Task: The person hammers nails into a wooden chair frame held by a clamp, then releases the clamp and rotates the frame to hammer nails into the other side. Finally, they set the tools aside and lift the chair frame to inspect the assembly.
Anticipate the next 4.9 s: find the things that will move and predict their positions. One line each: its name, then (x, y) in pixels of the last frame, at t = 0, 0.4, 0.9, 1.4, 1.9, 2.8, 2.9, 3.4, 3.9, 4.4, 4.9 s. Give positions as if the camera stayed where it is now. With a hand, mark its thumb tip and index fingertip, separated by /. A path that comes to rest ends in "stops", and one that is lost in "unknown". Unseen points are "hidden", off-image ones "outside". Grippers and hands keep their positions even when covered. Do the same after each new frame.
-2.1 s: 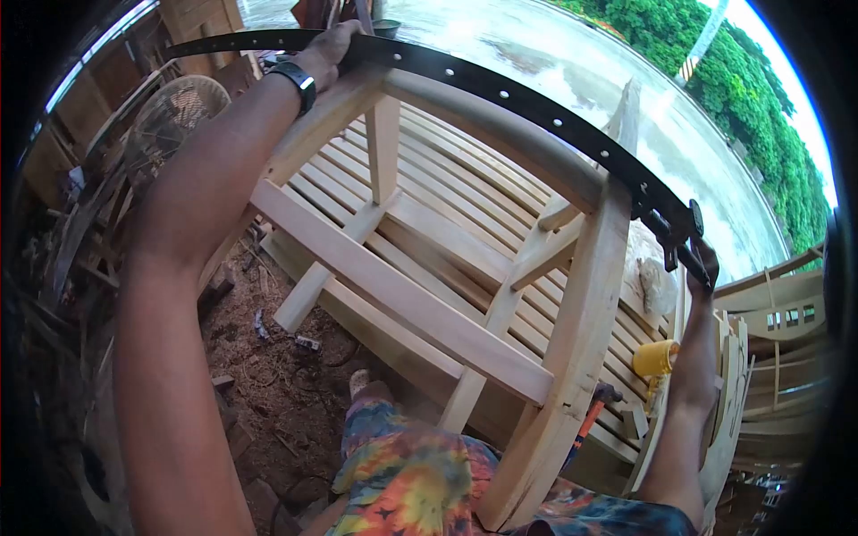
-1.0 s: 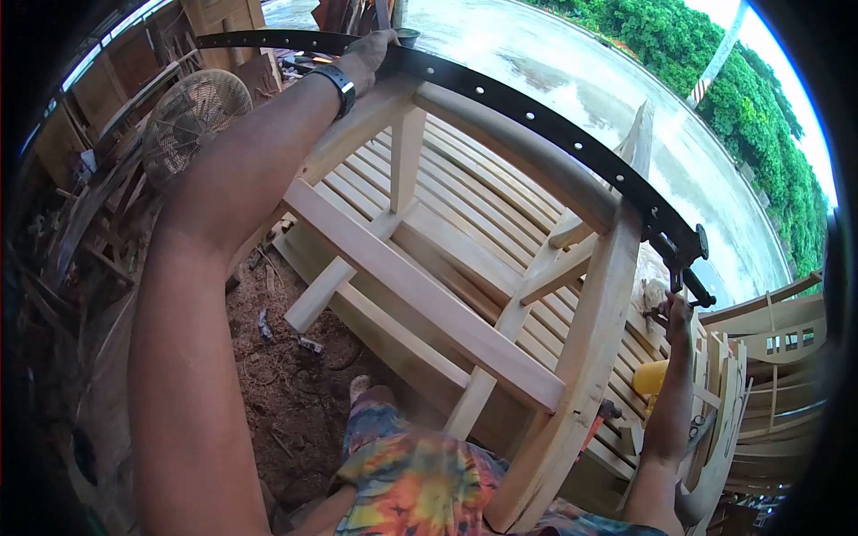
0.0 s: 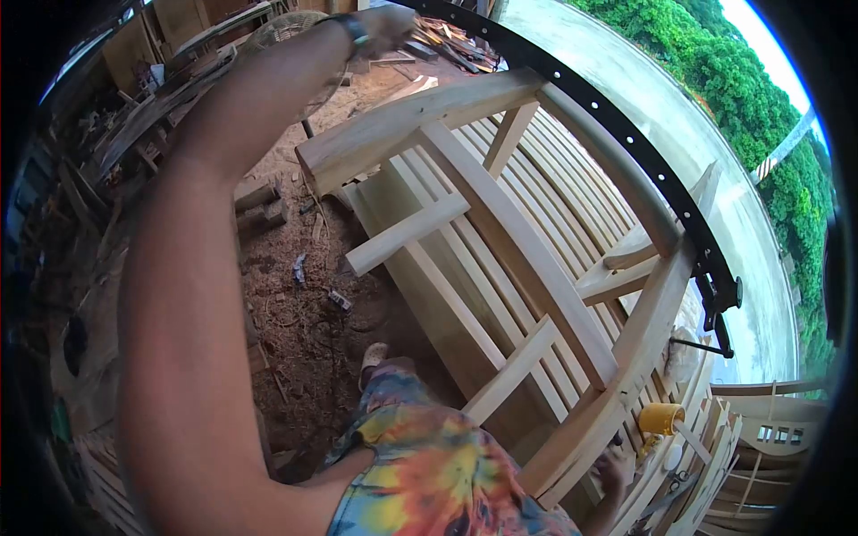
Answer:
long black bar clamp: (590, 99) (590, 99) (590, 99) (590, 99) (590, 99) (590, 99) (590, 99) (669, 204) (674, 210) stops
orange-handled claw hammer: (594, 447) (586, 456) (641, 468) (747, 414) (740, 328) (756, 327) (737, 335) (781, 341) (798, 344) (732, 319) (763, 336)
left hand: (418, 28)/(417, 39) (362, 36)/(379, 37) (678, 201)/(686, 198) (684, 249)/(693, 248) (688, 256)/(697, 254) (687, 253)/(687, 255) (687, 255)/(687, 256) (676, 200)/(673, 193) (672, 194)/(673, 196) (680, 198)/(674, 194) (674, 195)/(670, 194)
right hand: (604, 452)/(602, 453) (573, 459)/(593, 452) (634, 455)/(634, 458) (715, 429)/(720, 416) (720, 367)/(756, 322) (734, 357)/(770, 322) (722, 366)/(750, 326) (763, 361)/(777, 345) (755, 359)/(779, 339) (714, 358)/(741, 321) (721, 356)/(748, 323)

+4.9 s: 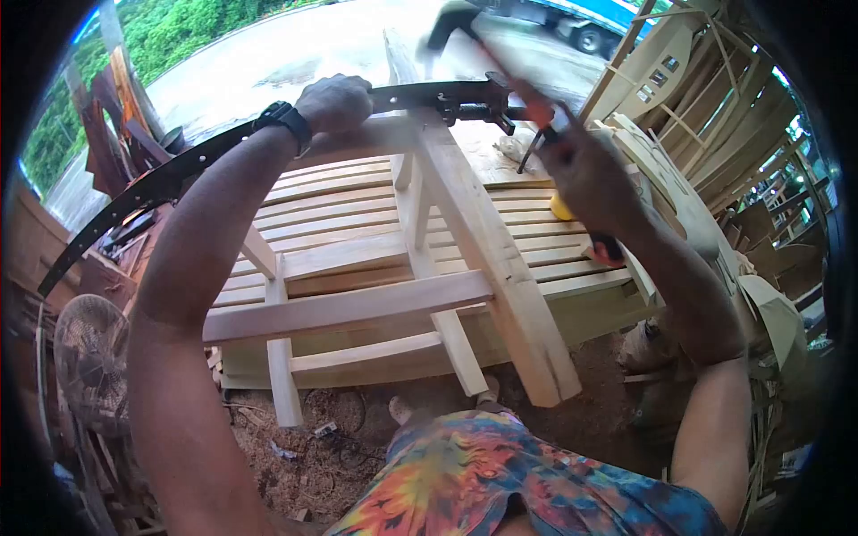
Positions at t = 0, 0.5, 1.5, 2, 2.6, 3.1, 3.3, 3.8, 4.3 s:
long black bar clamp: (381, 99) (455, 102) stops
orange-handled claw hammer: (539, 114) (608, 287) (647, 328) (648, 316) (643, 317) (637, 307) (628, 297) (641, 169) (589, 168)
left hand: (364, 102)/(363, 102) (582, 137)/(568, 127) (528, 169)/(523, 164) (526, 155)/(520, 155) (507, 162)/(502, 161) (544, 142)/(544, 148) (581, 168)/(577, 170) (482, 57)/(473, 53) (426, 105)/(419, 103)
right hand: (535, 151)/(523, 101) (595, 290)/(596, 300) (639, 333)/(643, 343) (642, 322)/(647, 331) (635, 327)/(643, 332) (631, 317)/(626, 312) (622, 309)/(626, 313) (632, 202)/(613, 175) (590, 217)/(579, 193)

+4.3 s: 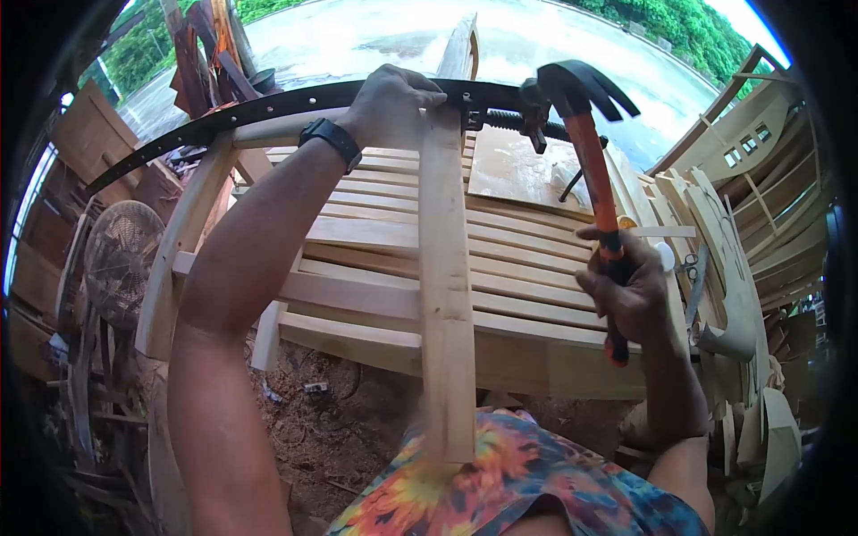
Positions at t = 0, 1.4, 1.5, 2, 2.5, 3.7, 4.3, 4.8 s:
long black bar clamp: (335, 95) (335, 95) (335, 95) (335, 95) (311, 99) stops
orange-handled claw hammer: (603, 212) (566, 84) (556, 85) (551, 111) (546, 101) (565, 80) (539, 131) (560, 75)
left hand: (443, 101)/(440, 98) (431, 101)/(436, 97) (431, 102)/(436, 99) (435, 106)/(434, 102) (398, 78)/(395, 80) stops
right hand: (582, 272)/(585, 238) (561, 110)/(551, 52) (556, 114)/(543, 56) (555, 128)/(533, 80) (556, 127)/(545, 100) (574, 113)/(563, 73) (544, 143)/(519, 101) (561, 107)/(556, 64)

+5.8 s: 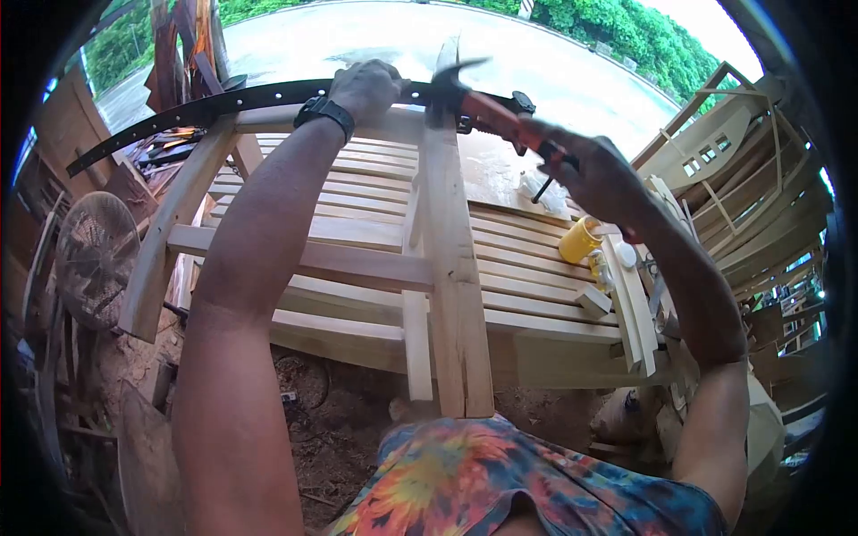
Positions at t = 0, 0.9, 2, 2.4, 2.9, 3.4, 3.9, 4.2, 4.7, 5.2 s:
long black bar clamp: (319, 91) (366, 93) (308, 93) stops
orange-handled claw hammer: (534, 137) (586, 221) (572, 324) (568, 322) (568, 324) (562, 330) (563, 359) (610, 317) (528, 187) (389, 127)
left hand: (407, 81)/(396, 83) (403, 84)/(378, 79) (536, 196)/(535, 193) (537, 183)/(531, 179) (554, 176)/(553, 175) (559, 182)/(557, 180) (542, 351)/(545, 358) (415, 433)/(421, 437) (94, 248)/(108, 238) (206, 113)/(214, 108)
right hand: (546, 166)/(529, 126) (588, 261)/(585, 240) (581, 335)/(575, 332) (578, 333)/(571, 330) (575, 337)/(571, 332) (563, 344)/(562, 338) (557, 371)/(561, 372) (606, 313)/(603, 304) (524, 248)/(506, 207) (383, 191)/(380, 150)

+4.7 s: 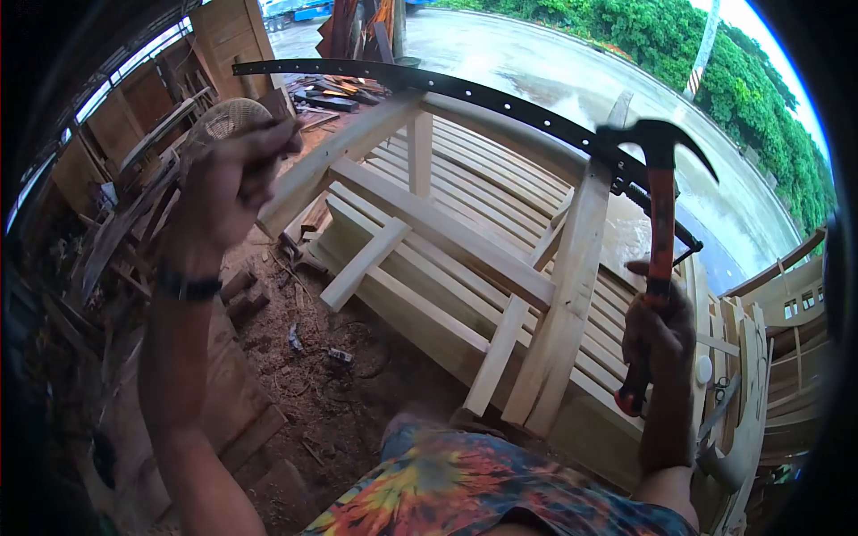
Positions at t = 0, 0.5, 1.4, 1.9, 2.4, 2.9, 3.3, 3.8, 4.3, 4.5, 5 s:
orange-handled claw hammer: (660, 255) (574, 158) (464, 80) (463, 74) (473, 54) (477, 72) (483, 45) (457, 75) (490, 21) (452, 87) (466, 43)
small metal nail: hidden (408, 79) (424, 87) (425, 87) (426, 90) hidden hidden hidden hidden hidden hidden
left hand: (279, 126)/(292, 127) (400, 76)/(407, 76) (421, 82)/(422, 85) (422, 85)/(424, 86) (423, 87)/(423, 85) (385, 47)/(387, 54) (404, 47)/(403, 45) stops
right hand: (639, 304)/(636, 266) (555, 206)/(560, 174) (470, 99)/(461, 64) (459, 86)/(459, 62) (467, 73)/(469, 46) (468, 86)/(478, 71) (473, 70)/(482, 52) (462, 90)/(448, 67) (477, 40)/(497, 53) (455, 105)/(450, 80) (462, 61)/(471, 39)

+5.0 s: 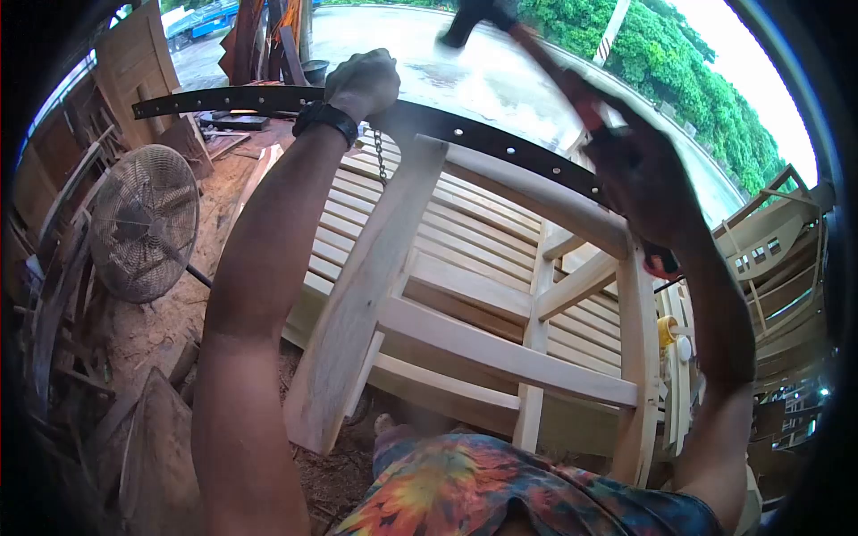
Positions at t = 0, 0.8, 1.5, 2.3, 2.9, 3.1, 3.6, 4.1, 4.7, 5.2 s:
long black bar clamp: (480, 138) (463, 125) (492, 133) (572, 175) (527, 154) (514, 150) (544, 165) (519, 152) (503, 112) hidden
orange-handled claw hammer: (587, 114) (602, 95) (735, 249) (648, 402) (648, 402) (648, 402) (648, 402) (648, 402) (648, 402) hidden
left hand: (389, 71)/(383, 64) (393, 76)/(388, 69) (383, 64)/(375, 59) (649, 233)/(638, 195) (667, 240)/(653, 228) (663, 233)/(650, 223) (684, 187)/(653, 173) (353, 91)/(349, 145) (390, 48)/(388, 65) unknown
right hand: (587, 148)/(582, 103) (612, 142)/(620, 86) (727, 295)/(736, 247) (641, 336)/(633, 336) (674, 238)/(653, 237) (702, 229)/(693, 215) (685, 350)/(698, 303) (699, 306)/(715, 251) (670, 255)/(674, 243) unknown

